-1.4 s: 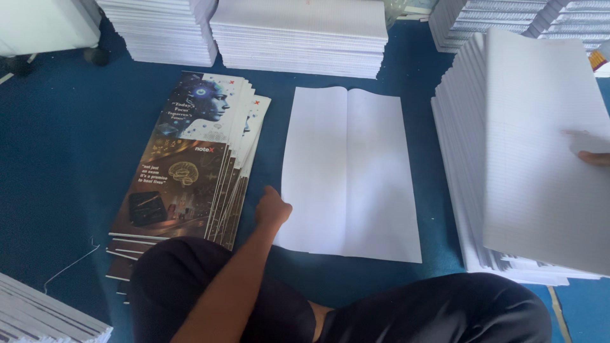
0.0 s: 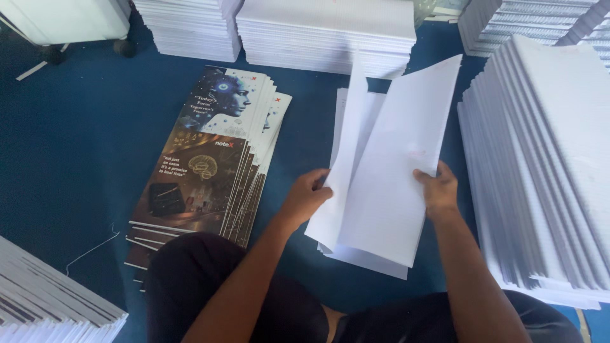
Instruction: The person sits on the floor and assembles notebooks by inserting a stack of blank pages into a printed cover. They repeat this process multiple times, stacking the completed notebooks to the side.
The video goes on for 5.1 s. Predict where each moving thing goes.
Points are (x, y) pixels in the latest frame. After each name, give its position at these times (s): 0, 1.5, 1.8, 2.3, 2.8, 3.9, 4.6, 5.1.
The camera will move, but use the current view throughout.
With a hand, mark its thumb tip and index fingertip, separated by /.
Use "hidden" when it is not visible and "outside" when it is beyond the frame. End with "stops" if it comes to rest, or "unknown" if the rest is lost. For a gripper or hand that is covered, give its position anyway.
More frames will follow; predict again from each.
folded stack of white ruled pages: (398, 164) (407, 148) (408, 144) (407, 143) (408, 148) hidden hidden hidden
white folded index sheet: (343, 167) (368, 168) stops
left hand: (333, 191)/(336, 174) (315, 167)/(325, 168) (321, 162)/(332, 165) (324, 164)/(337, 169) (322, 158)/(335, 164) stops
right hand: (415, 171)/(424, 159) (401, 170)/(402, 159) (399, 171)/(398, 160) (402, 167)/(397, 160) (406, 164)/(395, 161) stops

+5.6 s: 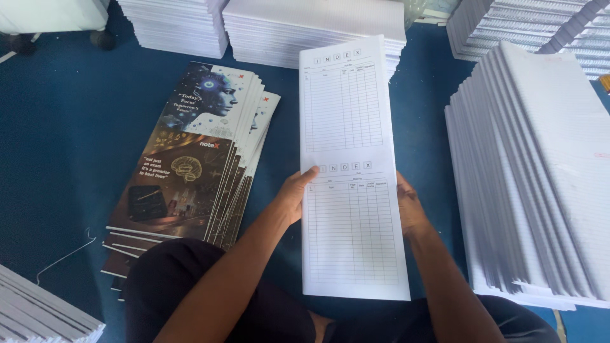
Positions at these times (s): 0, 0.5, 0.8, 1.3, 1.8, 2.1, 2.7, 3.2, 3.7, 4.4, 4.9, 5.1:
white folded index sheet: (350, 170) (346, 168) (344, 169) (349, 169) (362, 175) (361, 174) (360, 175) (364, 168) (357, 183) (349, 190) stops
left hand: (317, 168)/(324, 172) (318, 169)/(319, 172) (324, 172)/(325, 174) (329, 168)/(328, 164) (335, 176)/(338, 172) (334, 176)/(337, 172) (336, 177)/(337, 170) (332, 172)/(333, 171) (324, 198)/(324, 196) (320, 203)/(319, 202) stops
right hand: (388, 172)/(374, 167) (387, 170)/(372, 164) (386, 169)/(369, 166) (397, 160)/(372, 162) (405, 159)/(381, 157) (440, 157)/(390, 164) (391, 169)/(385, 165) (384, 165)/(387, 154) (379, 172)/(384, 169) (362, 189)/(367, 190) (365, 197)/(367, 198) (360, 199)/(363, 198)

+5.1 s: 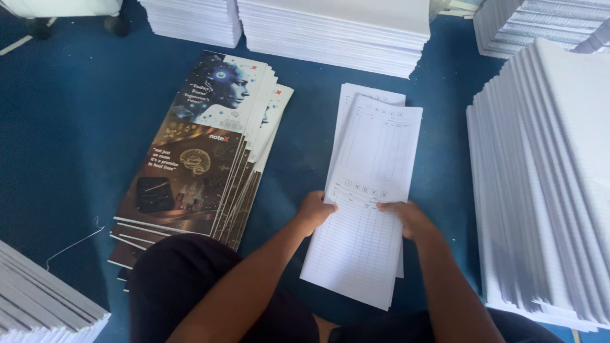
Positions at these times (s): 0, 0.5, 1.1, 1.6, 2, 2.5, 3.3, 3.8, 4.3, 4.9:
white folded index sheet: (366, 194) (368, 194) (373, 193) (371, 194) (374, 195) (377, 194) (427, 190) (445, 180) (427, 180) (412, 191)
printed noteX notebook cover: (194, 134) (194, 134) (194, 134) (195, 140) (216, 142) (250, 142) (332, 168) (330, 164) (344, 166) (365, 178)
left hand: (337, 207)/(335, 205) (337, 204)/(336, 205) (290, 177)/(288, 173) (262, 182)/(223, 155) (258, 183)/(248, 167) (282, 162)/(275, 152) (351, 193)/(348, 186) (352, 192)/(348, 187) (363, 192)/(361, 192) (380, 214)/(379, 210)
right hand: (378, 205)/(380, 202) (384, 198)/(386, 193) (389, 198)/(393, 190) (388, 199)/(392, 191) (391, 200)/(395, 192) (393, 200)/(400, 194) (447, 195)/(451, 186) (462, 188)/(468, 177) (444, 186)/(450, 178) (409, 188)/(412, 183)

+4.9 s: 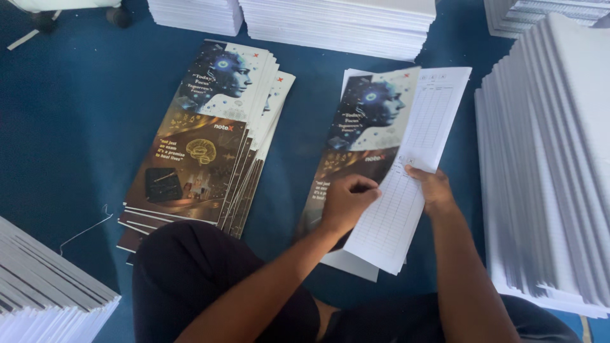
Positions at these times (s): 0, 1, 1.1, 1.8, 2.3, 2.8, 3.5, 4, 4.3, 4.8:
white folded index sheet: (412, 171) (418, 165) (417, 164) (414, 165) (422, 139) (431, 118) hidden hidden hidden hidden
printed noteX notebook cover: (360, 155) (362, 175) (362, 175) (359, 178) (366, 160) (370, 154) stops
left hand: (378, 192)/(377, 188) (321, 163)/(325, 157) (321, 165)/(327, 161) (320, 169)/(326, 165) (320, 155)/(329, 150) (322, 149)/(332, 146) stops
right hand: (408, 168)/(411, 164) (400, 168)/(398, 164) (398, 170)/(396, 166) (396, 172)/(392, 168) (399, 166)/(399, 156) stops

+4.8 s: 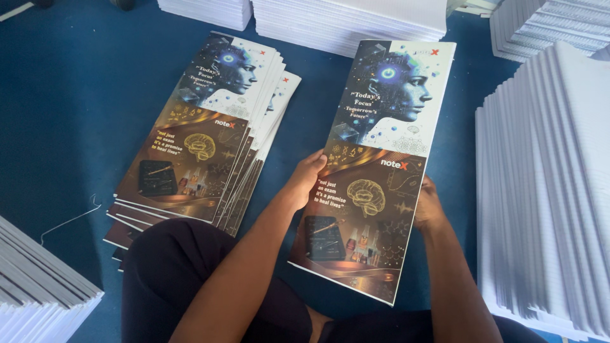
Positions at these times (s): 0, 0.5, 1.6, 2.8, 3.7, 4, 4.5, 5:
printed noteX notebook cover: (374, 163) (375, 162) (370, 163) (351, 168) (353, 168) (342, 155) (263, 104) (45, 74)
left hand: (325, 155)/(334, 150) (328, 157)/(337, 151) (336, 166)/(337, 153) (324, 169)/(326, 162) (325, 189)/(321, 169) (311, 179)/(304, 156) (225, 139)/(212, 106) (2, 127)/outside
right hand: (401, 179)/(401, 173) (404, 180)/(407, 173) (398, 185)/(400, 174) (367, 199)/(367, 208) (377, 202)/(378, 196) (373, 195)/(372, 187) (316, 155)/(311, 141) (158, 137)/(163, 121)

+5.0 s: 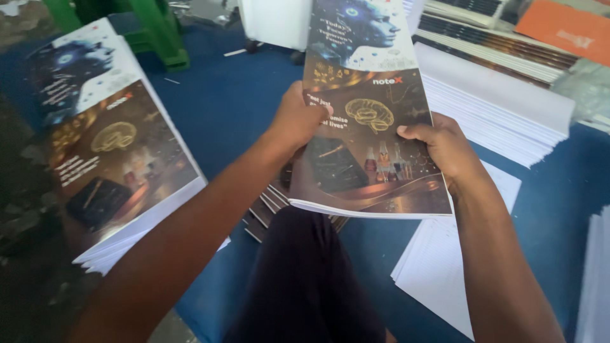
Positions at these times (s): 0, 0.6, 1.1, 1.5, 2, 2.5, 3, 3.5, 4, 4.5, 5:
printed noteX notebook cover: (364, 91) (228, 61) (118, 70) (68, 84) (85, 111) (93, 116) (95, 117) (96, 119) (93, 117) (90, 118) (98, 108)
left hand: (331, 108)/(323, 88) (182, 85)/(167, 63) (57, 107)/(37, 85) (13, 125)/outside (44, 148)/(26, 134) (53, 153)/(36, 141) (56, 151)/(37, 143) (60, 158)/(36, 154) (61, 158)/(38, 160) (62, 162)/(56, 144) (107, 119)/(102, 102)
right hand: (404, 131)/(398, 126) (267, 95)/(263, 91) (153, 99)/(152, 93) (110, 111)/(111, 106) (124, 135)/(129, 131) (137, 139)/(148, 137) (134, 141)/(153, 124) (138, 144)/(159, 128) (136, 142)/(159, 130) (136, 144)/(144, 114) (163, 99)/(170, 104)

